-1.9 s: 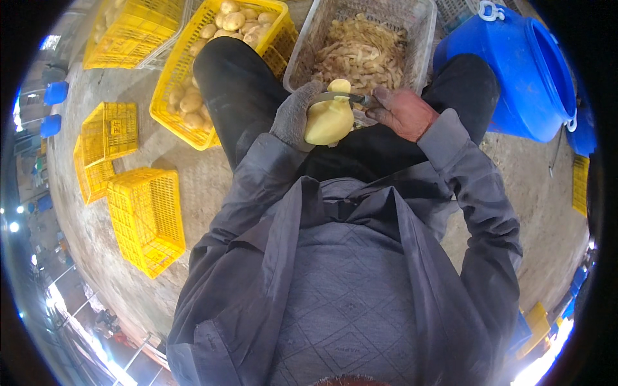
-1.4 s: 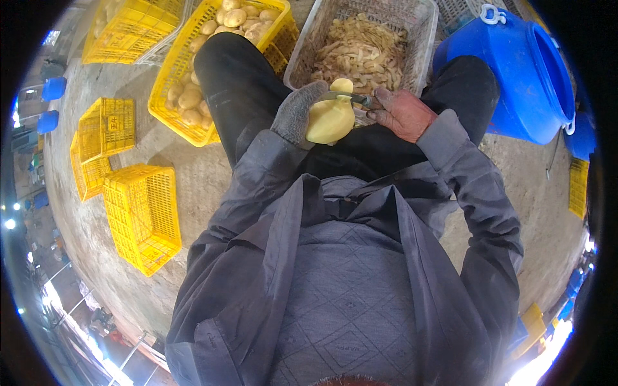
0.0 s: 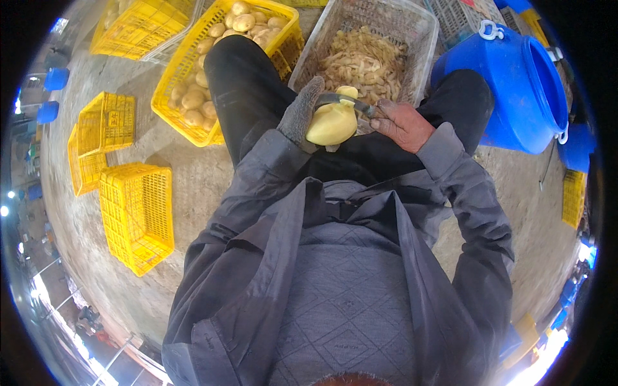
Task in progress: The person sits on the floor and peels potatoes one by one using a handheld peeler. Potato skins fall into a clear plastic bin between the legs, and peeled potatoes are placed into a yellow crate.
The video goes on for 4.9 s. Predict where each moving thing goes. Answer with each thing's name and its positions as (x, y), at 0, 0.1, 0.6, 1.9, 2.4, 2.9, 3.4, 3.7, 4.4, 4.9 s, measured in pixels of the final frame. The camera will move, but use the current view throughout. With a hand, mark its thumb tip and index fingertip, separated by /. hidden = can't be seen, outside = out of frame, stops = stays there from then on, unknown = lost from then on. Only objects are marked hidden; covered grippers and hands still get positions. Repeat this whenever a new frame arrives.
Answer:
peeled potato with a knob: (333, 121) (333, 121) (333, 120) (333, 115) (332, 117) (330, 117) (332, 119) (332, 119) (330, 116) (312, 80)
curved knife with wooden handle: (359, 104) (359, 105) (359, 107) (363, 122) (359, 119) (359, 111) (362, 108) (364, 106) (387, 67) (434, 46)
left hand: (314, 81)/(348, 96) (312, 79)/(346, 92) (317, 86)/(343, 95) (309, 77)/(344, 92) (312, 85)/(341, 95) (313, 85)/(336, 94) (313, 83)/(340, 95) (319, 89)/(336, 96) (311, 81)/(346, 96) (312, 70)/(311, 56)
right hand: (372, 125)/(375, 118) (371, 125)/(374, 119) (368, 129)/(368, 123) (387, 138)/(395, 127) (382, 130)/(390, 119) (380, 115)/(386, 108) (382, 114)/(388, 106) (388, 117)/(386, 100) (387, 94)/(396, 91) (420, 74)/(419, 80)

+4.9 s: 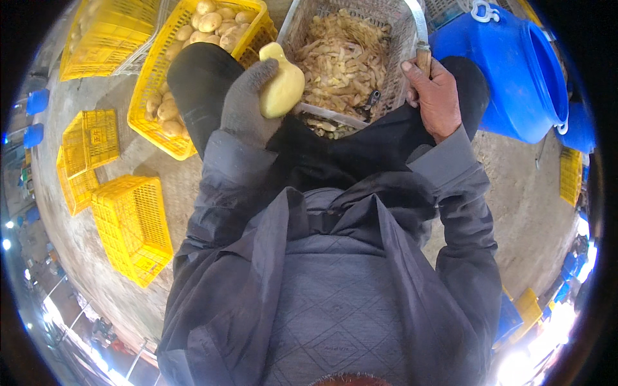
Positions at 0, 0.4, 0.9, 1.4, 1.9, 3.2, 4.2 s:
peeled potato with a knob: (282, 85) (284, 74) (297, 80) (300, 84) (300, 87) (304, 77) (300, 82)
curved knife with wooden handle: (421, 33) outside outside outside outside hidden outside
left hand: (280, 75)/(279, 57) (264, 59)/(275, 55) (289, 64)/(296, 64) (292, 71)/(297, 69) (292, 73)/(294, 72) (296, 69)/(300, 65) (290, 66)/(295, 65)
right hand: (406, 66)/(405, 72) (390, 66)/(390, 73) (395, 43)/(394, 50) outside outside (364, 115)/(365, 114) (355, 98)/(356, 98)

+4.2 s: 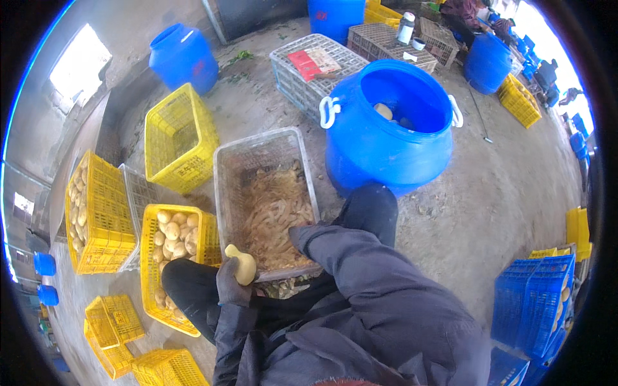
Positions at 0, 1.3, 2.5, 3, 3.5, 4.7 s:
left hand: (232, 260)/(237, 254) (313, 346)/(312, 298) (141, 342)/(125, 346) (211, 305)/(202, 310) (210, 305)/(203, 310) (180, 290)/(176, 288)
right hand: (299, 243)/(301, 241) (250, 266)/(249, 264) (292, 251)/(293, 247) (305, 246)/(305, 241) (304, 250)/(308, 246) (293, 265)/(296, 264)

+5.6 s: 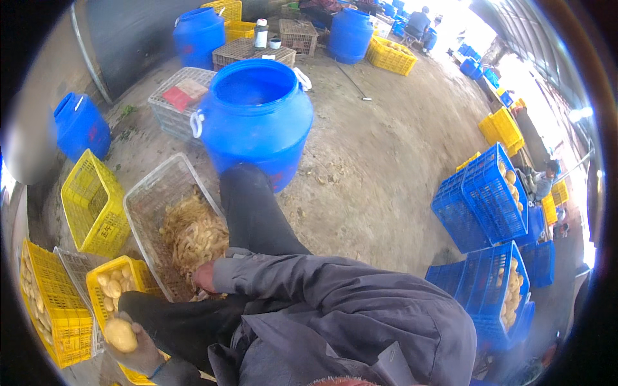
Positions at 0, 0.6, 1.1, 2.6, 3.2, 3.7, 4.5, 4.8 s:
black handheld peeler: hidden hidden (202, 248) (181, 256) (186, 256) (184, 251) (191, 259) (187, 263)
oval potato: (121, 335) (164, 270) (166, 268) (172, 260) (175, 261) (173, 261) (187, 273) (190, 272)
left hand: (120, 332)/(109, 320) (164, 263)/(145, 264) (147, 272)/(154, 260) (153, 256)/(162, 250) (153, 260)/(163, 252) (154, 253)/(160, 250) (172, 256)/(181, 249) (173, 259)/(183, 249)
right hand: (210, 289)/(207, 286) (206, 278)/(209, 277) (209, 264)/(216, 259) (188, 261)/(196, 253) (192, 266)/(201, 258) (190, 256)/(198, 257) (193, 269)/(195, 270) (189, 274)/(191, 271)

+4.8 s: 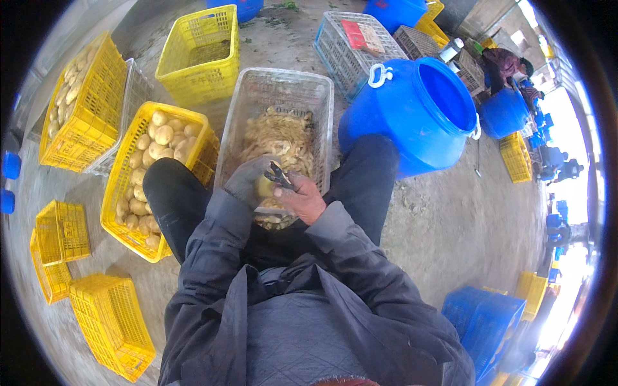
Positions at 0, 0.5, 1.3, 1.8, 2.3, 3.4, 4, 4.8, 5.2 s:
black handheld peeler: (279, 178) (292, 174) (293, 180) (289, 175) (292, 167) (280, 171) (271, 170) (269, 195) (271, 185)
oval potato: (267, 185) (270, 182) (265, 174) (266, 176) (255, 168) (245, 162) (258, 175) (243, 169) (251, 168)
left hand: (264, 162)/(277, 160) (270, 163)/(279, 159) (276, 163)/(273, 156) (277, 169)/(273, 163) (244, 150)/(255, 147) (224, 147)/(243, 144) (243, 156)/(256, 154) (223, 155)/(238, 153) (239, 156)/(246, 149)
right hand: (274, 190)/(274, 187) (290, 186)/(286, 187) (288, 188)/(282, 184) (288, 189)/(282, 178) (292, 179)/(290, 180) (282, 179)/(285, 185) (273, 180)/(281, 182) (272, 198)/(279, 201) (275, 194)/(282, 197)

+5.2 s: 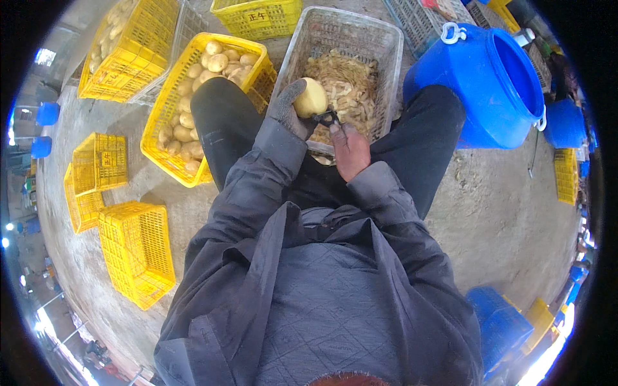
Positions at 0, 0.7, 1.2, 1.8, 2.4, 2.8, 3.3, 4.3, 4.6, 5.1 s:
black handheld peeler: (329, 119) (324, 121) (337, 107) (327, 110) (328, 118) (324, 123) (335, 99) (325, 116) (323, 116) (327, 108)
left hand: (298, 83)/(307, 79) (288, 81)/(299, 83) (300, 80)/(305, 77) (296, 80)/(304, 84) (295, 80)/(302, 83) (286, 74)/(302, 78) (295, 75)/(308, 77) (284, 76)/(301, 79) (304, 80)/(310, 81) (300, 85)/(311, 89)
right hand: (333, 128)/(338, 133) (328, 130)/(337, 135) (338, 118)/(342, 126) (328, 123)/(335, 131) (328, 127)/(338, 133) (326, 133)/(333, 135) (340, 107)/(346, 120) (330, 127)/(335, 133) (330, 126)/(335, 132) (333, 117)/(338, 127)

